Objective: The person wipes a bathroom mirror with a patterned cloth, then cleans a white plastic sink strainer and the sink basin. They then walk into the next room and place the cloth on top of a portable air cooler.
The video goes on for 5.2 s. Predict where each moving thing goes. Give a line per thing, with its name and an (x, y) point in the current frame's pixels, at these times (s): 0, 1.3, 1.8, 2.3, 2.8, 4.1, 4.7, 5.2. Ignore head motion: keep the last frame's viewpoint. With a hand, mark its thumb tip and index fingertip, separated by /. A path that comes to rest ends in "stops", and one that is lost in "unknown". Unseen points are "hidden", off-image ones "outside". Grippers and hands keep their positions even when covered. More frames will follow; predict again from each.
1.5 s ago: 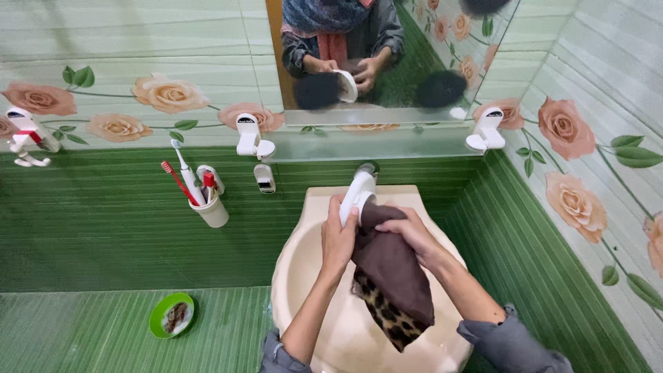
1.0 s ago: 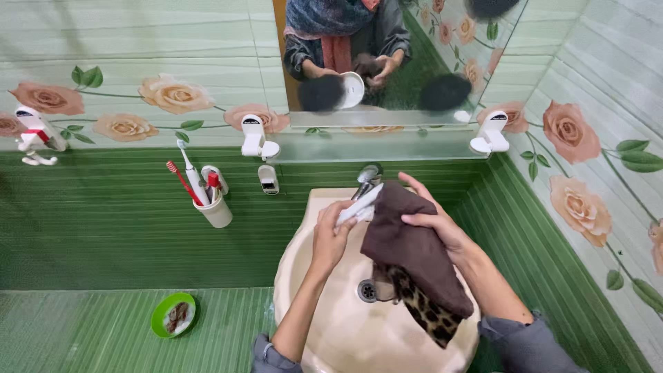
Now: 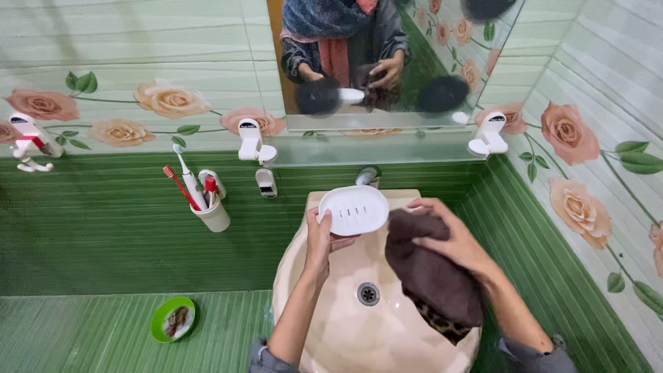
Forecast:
brown and leopard-print cloth: (432, 275) (409, 255) (423, 236) (439, 244) (420, 282) (413, 269) (426, 242) (417, 271)
white slotted plastic soap dish: (353, 210) (356, 210) (357, 220) (360, 224) (356, 211) (354, 216) (361, 220) (367, 225)
left hand: (327, 213)/(327, 211) (332, 205)/(345, 205) (343, 205)/(357, 210) (340, 206)/(351, 212) (335, 205)/(341, 198) (339, 214)/(348, 210) (338, 216)/(346, 213) (348, 212)/(355, 210)
right hand: (415, 243)/(411, 208) (384, 248)/(361, 230) (374, 231)/(357, 209) (384, 225)/(374, 210) (388, 245)/(371, 230) (370, 243)/(349, 216) (387, 258)/(362, 242) (392, 240)/(373, 210)

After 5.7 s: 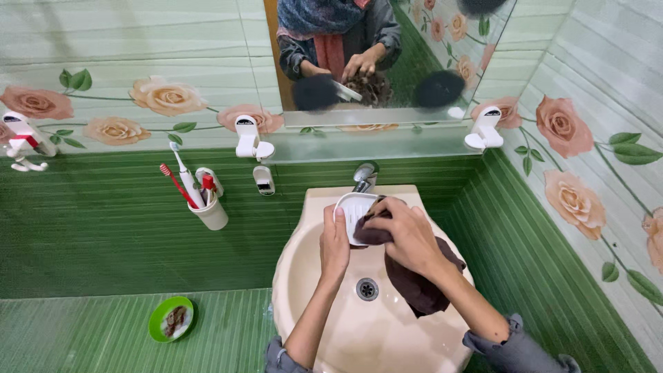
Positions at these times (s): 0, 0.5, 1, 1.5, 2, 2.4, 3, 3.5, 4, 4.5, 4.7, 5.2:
brown and leopard-print cloth: (414, 271) (410, 253) (407, 268) (411, 268) (410, 265) (416, 268) (413, 274) (420, 271) (404, 297) (386, 304) (395, 290) (417, 280)
left hand: (337, 209)/(343, 206) (330, 208)/(340, 207) (340, 208)/(349, 207) (329, 209)/(337, 208) (331, 203)/(342, 201) (329, 203)/(342, 200) (332, 203)/(342, 201) (331, 207)/(341, 204) (333, 211)/(339, 204) (342, 219)/(344, 208) (328, 213)/(334, 203) (338, 222)/(326, 201)
right hand: (392, 243)/(369, 227) (379, 249)/(352, 221) (381, 221)/(365, 200) (388, 243)/(363, 233) (383, 236)/(361, 210) (404, 222)/(384, 204) (388, 241)/(368, 221) (393, 234)/(380, 209) (382, 249)/(371, 233) (369, 246)/(355, 236) (390, 239)/(371, 222) (403, 231)/(397, 208)

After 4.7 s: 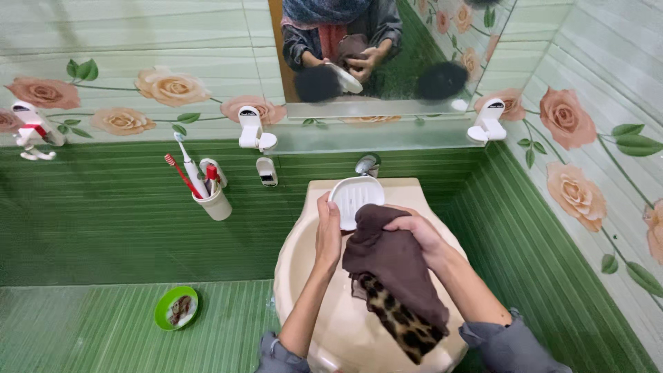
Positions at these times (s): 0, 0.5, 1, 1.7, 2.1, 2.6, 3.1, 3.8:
brown and leopard-print cloth: (394, 278) (416, 268) (420, 268) (375, 274) (378, 258) (367, 260) (366, 262) (368, 267)
white slotted plastic soap dish: (355, 201) (349, 199) (366, 197) (343, 205) (327, 211) (320, 202) (331, 199) (335, 192)
left hand: (329, 202)/(335, 192) (338, 211)/(327, 190) (345, 206)/(346, 188) (319, 211)/(322, 205) (305, 211)/(311, 212) (302, 202)/(299, 199) (324, 209)/(311, 198) (326, 202)/(306, 185)
right hand: (390, 227)/(372, 211) (403, 220)/(397, 197) (379, 229)/(371, 213) (376, 230)/(372, 207) (389, 218)/(386, 202) (381, 230)/(381, 215) (381, 236)/(380, 223) (382, 242)/(382, 231)

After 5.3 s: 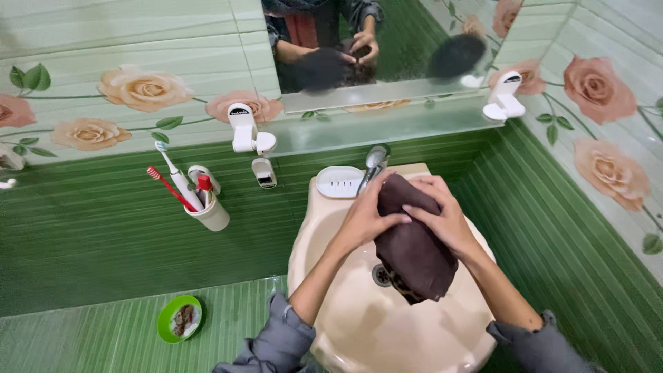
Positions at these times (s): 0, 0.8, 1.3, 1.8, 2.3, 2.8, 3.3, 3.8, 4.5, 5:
brown and leopard-print cloth: (414, 243) (408, 206) (426, 158) (494, 92) (482, 112) (459, 119) (419, 127) (385, 129) (324, 136) (304, 141)
left hand: (407, 219)/(391, 171) (416, 243)/(387, 161) (391, 169)/(409, 135) (454, 116)/(469, 84) (455, 143)/(468, 103) (428, 150)/(444, 111) (387, 153)/(402, 116) (353, 157)/(369, 120) (296, 169)/(307, 127) (280, 175)/(285, 132)
right hand: (406, 210)/(405, 187) (434, 211)/(437, 185) (441, 160)/(430, 131) (495, 101)/(474, 76) (476, 146)/(478, 98) (462, 157)/(456, 105) (432, 162)/(414, 111) (395, 164)/(378, 115) (325, 168)/(316, 123) (299, 172)/(292, 130)

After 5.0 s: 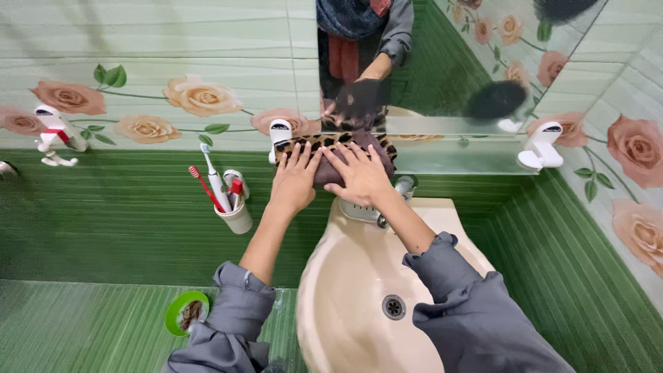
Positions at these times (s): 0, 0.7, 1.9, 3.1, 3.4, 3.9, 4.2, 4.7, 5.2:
brown and leopard-print cloth: (336, 160) (440, 158) (502, 161) (403, 163) (358, 161) (318, 158) (335, 163) (416, 173) (434, 192)
left hand: (307, 188)/(319, 149) (418, 179)/(424, 146) (486, 193)/(485, 149) (382, 192)/(388, 148) (337, 192)/(343, 148) (291, 187)/(302, 147) (312, 185)/(320, 154) (393, 183)/(400, 158) (400, 207)/(412, 176)
right hand: (326, 188)/(326, 148) (432, 191)/(435, 147) (493, 188)/(499, 150) (388, 192)/(396, 147) (348, 190)/(351, 145) (334, 191)/(310, 149) (360, 187)/(327, 154) (439, 196)/(411, 163) (460, 210)/(435, 182)

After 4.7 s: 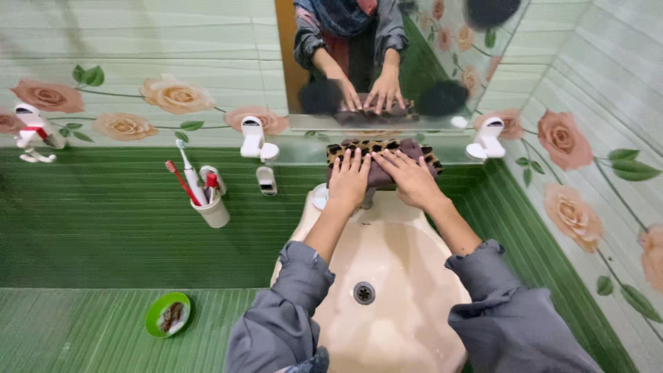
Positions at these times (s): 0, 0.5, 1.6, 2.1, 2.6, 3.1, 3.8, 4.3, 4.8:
brown and leopard-print cloth: (381, 164) (395, 179) (254, 237) outside outside outside outside outside outside
left hand: (362, 175)/(368, 151) (367, 195)/(377, 166) (219, 263)/(217, 217) outside outside outside outside outside outside
right hand: (401, 183)/(375, 154) (416, 193)/(394, 168) (286, 238)/(240, 211) (48, 325)/outside outside outside outside outside outside

